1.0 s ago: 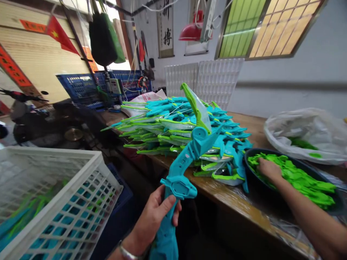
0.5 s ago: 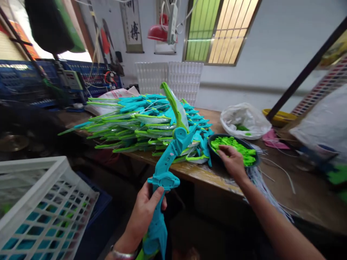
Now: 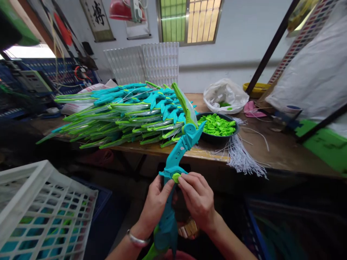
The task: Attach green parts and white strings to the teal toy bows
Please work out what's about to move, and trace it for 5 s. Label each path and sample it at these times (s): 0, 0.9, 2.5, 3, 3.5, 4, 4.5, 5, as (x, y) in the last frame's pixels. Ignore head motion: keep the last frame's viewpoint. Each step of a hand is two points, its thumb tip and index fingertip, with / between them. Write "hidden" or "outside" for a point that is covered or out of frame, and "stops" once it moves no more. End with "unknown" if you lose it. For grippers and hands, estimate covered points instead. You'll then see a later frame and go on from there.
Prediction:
teal toy bow with green tips: (171, 176) (175, 180) (135, 172) (130, 187) (131, 201) (149, 202) (154, 210) (157, 206)
small green plastic cap: hidden hidden hidden hidden hidden (157, 203) (162, 214) (164, 210)
left hand: (175, 179)/(175, 181) (183, 183)/(179, 183) (131, 164)/(135, 166) (142, 181)/(141, 175) (127, 199)/(141, 182) (144, 205)/(159, 187) (148, 206)/(161, 199) (152, 203)/(163, 197)
right hand: (183, 183)/(177, 178) (190, 195)/(181, 185) (211, 131)/(215, 129) (211, 131)/(215, 129) (206, 120)/(209, 120) (160, 200)/(158, 198) (162, 221)/(158, 203) (165, 220)/(162, 209)

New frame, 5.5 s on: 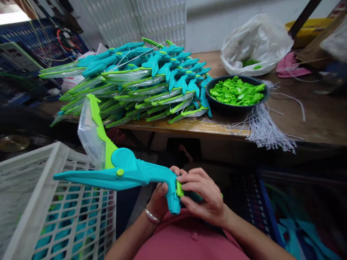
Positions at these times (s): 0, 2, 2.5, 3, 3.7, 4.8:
teal toy bow with green tips: (171, 185) hidden hidden (187, 202) (174, 211) (167, 201)
small green plastic cap: (179, 189) hidden hidden (180, 204) (167, 214) hidden
white string: hidden (246, 122) (222, 151) (194, 182) (184, 186) (216, 154)
right hand: (183, 197)/(181, 191) (246, 125)/(247, 124) unknown

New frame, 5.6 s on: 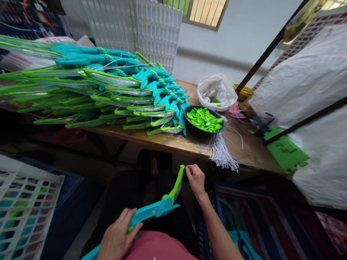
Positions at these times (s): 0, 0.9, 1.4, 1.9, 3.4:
teal toy bow with green tips: (130, 224) (129, 224) (143, 220) (160, 210) hidden
small green plastic cap: (131, 229) (130, 228) (142, 226) (162, 215) hidden
white string: (185, 167) (180, 166) (191, 171) (199, 181) (65, 241)
left hand: (138, 221)/(137, 209) (139, 219)/(137, 209) (123, 218)/(125, 203) unknown
right hand: (187, 166)/(186, 169) (182, 165)/(182, 167) (196, 172)/(195, 173) (203, 180)/(198, 182) (87, 227)/(69, 238)

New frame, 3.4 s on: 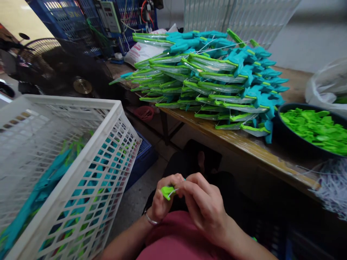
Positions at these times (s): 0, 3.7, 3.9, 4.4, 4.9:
teal toy bow with green tips: hidden (182, 214) (201, 216) (221, 215) (221, 216)
white string: (173, 191) (184, 180) (229, 199) (235, 197) (232, 197)
right hand: (186, 190)/(177, 191) (190, 184)/(186, 184) (188, 179)/(188, 183) (191, 184)/(184, 183) (192, 181)/(191, 187)

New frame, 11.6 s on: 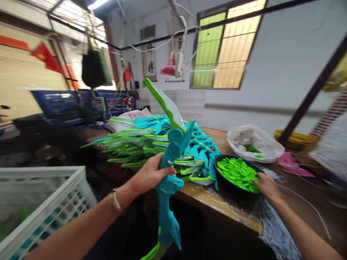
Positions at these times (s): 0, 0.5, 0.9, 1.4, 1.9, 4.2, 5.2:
teal toy bow with green tips: (167, 184) (137, 229) (134, 232) (137, 231) (138, 233) (143, 226) (99, 254)
small green plastic cap: hidden hidden (163, 226) (139, 239) (140, 241) (149, 231) hidden
white string: hidden hidden hidden hidden hidden (225, 224) (117, 226)
left hand: (177, 169)/(170, 166) (145, 207)/(145, 199) (135, 221)/(140, 211) (137, 233)/(142, 218) (137, 239)/(141, 226) (145, 231)/(145, 222) (92, 235)/(120, 226)

